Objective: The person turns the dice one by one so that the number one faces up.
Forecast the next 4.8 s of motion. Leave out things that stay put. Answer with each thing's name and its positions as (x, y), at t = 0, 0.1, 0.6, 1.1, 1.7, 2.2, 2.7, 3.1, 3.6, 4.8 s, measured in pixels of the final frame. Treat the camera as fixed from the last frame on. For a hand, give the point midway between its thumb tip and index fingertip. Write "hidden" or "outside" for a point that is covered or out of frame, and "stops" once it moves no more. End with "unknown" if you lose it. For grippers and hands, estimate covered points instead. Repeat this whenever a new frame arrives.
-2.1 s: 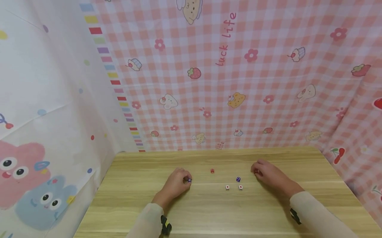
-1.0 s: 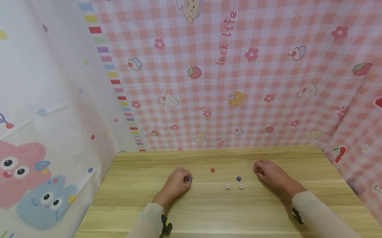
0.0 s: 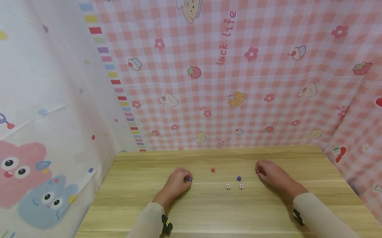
red die: (258, 172) (258, 172) (259, 171) (258, 172) (256, 173) (255, 182) (254, 186) stops
right hand: (253, 170) (253, 170) (253, 171) (252, 171) (251, 173) (249, 181) (249, 185) (248, 185) (248, 185) (235, 175)

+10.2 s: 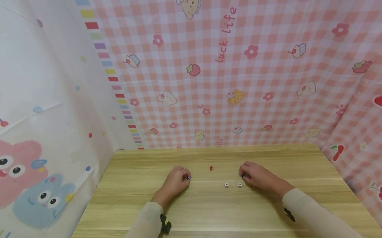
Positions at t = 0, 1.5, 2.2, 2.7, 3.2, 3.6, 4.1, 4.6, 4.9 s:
blue die: (244, 175) (253, 173) (262, 183) stops
right hand: (239, 174) (248, 172) (256, 181) stops

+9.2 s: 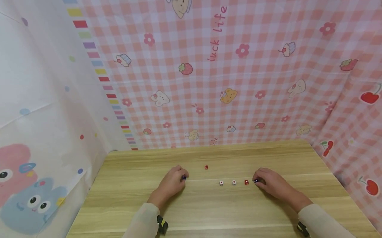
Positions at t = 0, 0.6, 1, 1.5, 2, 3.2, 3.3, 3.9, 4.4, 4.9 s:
blue die: (184, 178) (184, 177) (184, 178) (184, 178) (184, 177) (184, 179) (184, 179) (196, 179) (206, 181) (210, 183)
left hand: (185, 176) (185, 176) (185, 176) (184, 176) (184, 176) (185, 177) (185, 177) (197, 178) (206, 180) (209, 181)

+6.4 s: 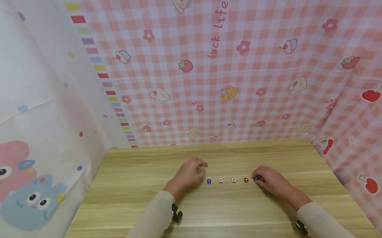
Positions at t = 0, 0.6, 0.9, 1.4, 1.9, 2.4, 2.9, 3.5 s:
red die: (206, 165) (206, 165) (206, 164) (205, 165) (204, 164) (205, 165) (204, 167) (198, 175)
left hand: (204, 167) (205, 163) (206, 164) (205, 164) (205, 164) (205, 163) (204, 166) (198, 174)

